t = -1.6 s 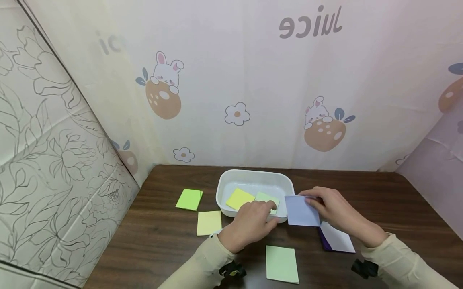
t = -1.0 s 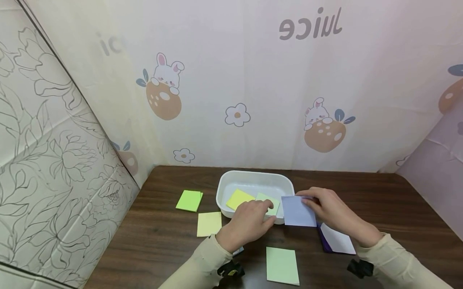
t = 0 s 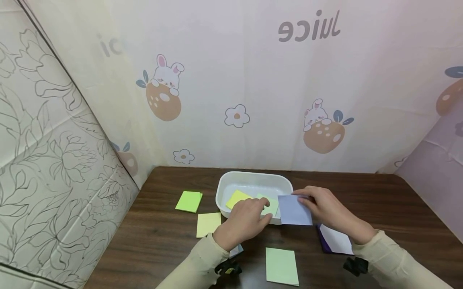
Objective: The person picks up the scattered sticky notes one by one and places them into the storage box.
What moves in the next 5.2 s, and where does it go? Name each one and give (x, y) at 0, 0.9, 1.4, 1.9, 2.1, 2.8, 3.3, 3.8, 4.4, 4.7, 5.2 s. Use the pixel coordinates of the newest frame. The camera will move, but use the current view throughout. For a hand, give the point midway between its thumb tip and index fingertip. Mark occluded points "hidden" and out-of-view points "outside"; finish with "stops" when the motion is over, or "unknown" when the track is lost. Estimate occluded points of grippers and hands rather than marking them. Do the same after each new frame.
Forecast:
lavender-blue sticky note pad: (294, 210) (286, 206) (279, 202) (275, 200) (273, 200) (268, 203) stops
left hand: (277, 211) (272, 209) (268, 207) (265, 205) (265, 205) (264, 205) (262, 202) (259, 200) stops
right hand: (304, 198) (296, 194) (289, 191) (285, 188) (283, 188) (277, 193) (275, 194) (274, 195) (275, 199) stops

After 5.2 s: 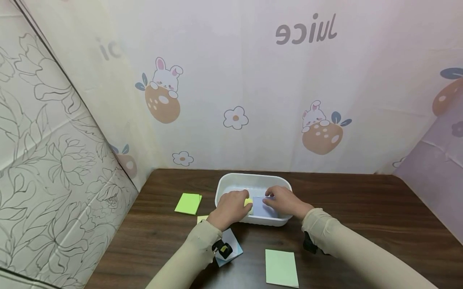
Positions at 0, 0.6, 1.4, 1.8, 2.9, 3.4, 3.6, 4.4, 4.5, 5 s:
left hand: (256, 202) (257, 201) (257, 200) (257, 201) (251, 203) (243, 202) (239, 201) (226, 200) (224, 200) (215, 198)
right hand: (272, 201) (271, 198) (271, 200) (269, 203) (261, 212) (257, 218) (254, 220) (242, 227) (241, 228) (238, 229)

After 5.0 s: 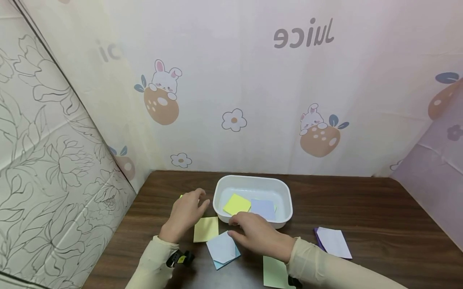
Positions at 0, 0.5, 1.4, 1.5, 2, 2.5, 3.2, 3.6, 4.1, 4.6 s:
left hand: (213, 199) (204, 198) (194, 201) (194, 202) (194, 202) (192, 199) (187, 192) stops
right hand: (236, 231) (230, 233) (223, 239) (223, 240) (222, 240) (219, 237) (214, 234) stops

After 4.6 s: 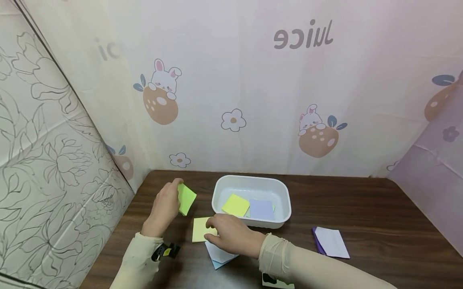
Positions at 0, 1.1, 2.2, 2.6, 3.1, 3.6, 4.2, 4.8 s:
neon green sticky note pad: (185, 199) (190, 200) (197, 201) (200, 200) (205, 200) (208, 200) (212, 200) (216, 199)
left hand: (184, 189) (190, 188) (197, 189) (201, 188) (206, 188) (209, 188) (214, 188) (217, 187)
right hand: (212, 234) (213, 233) (214, 235) (217, 234) (221, 234) (224, 235) (225, 232) (228, 233)

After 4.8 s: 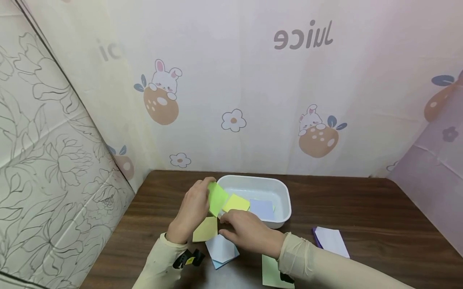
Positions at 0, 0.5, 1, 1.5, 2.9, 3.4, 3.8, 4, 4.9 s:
neon green sticky note pad: (216, 199) (221, 198) (224, 196) (228, 195) (234, 195) (235, 195) (236, 196) (237, 197) (237, 202)
left hand: (218, 187) (222, 186) (226, 184) (230, 184) (237, 186) (238, 187) (239, 188) (240, 189) (241, 193)
right hand: (228, 232) (229, 229) (232, 226) (235, 225) (241, 219) stops

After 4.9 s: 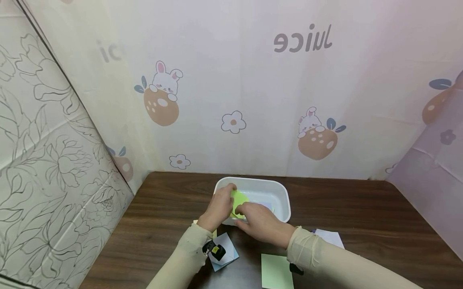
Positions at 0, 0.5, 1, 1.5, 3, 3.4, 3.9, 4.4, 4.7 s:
left hand: (241, 195) (241, 197) (242, 200) (243, 200) (243, 200) (244, 199) (245, 196) (248, 198) (251, 201)
right hand: (243, 219) (242, 220) (243, 221) (245, 217) (254, 213) (254, 213) (255, 211) (260, 213) (262, 216)

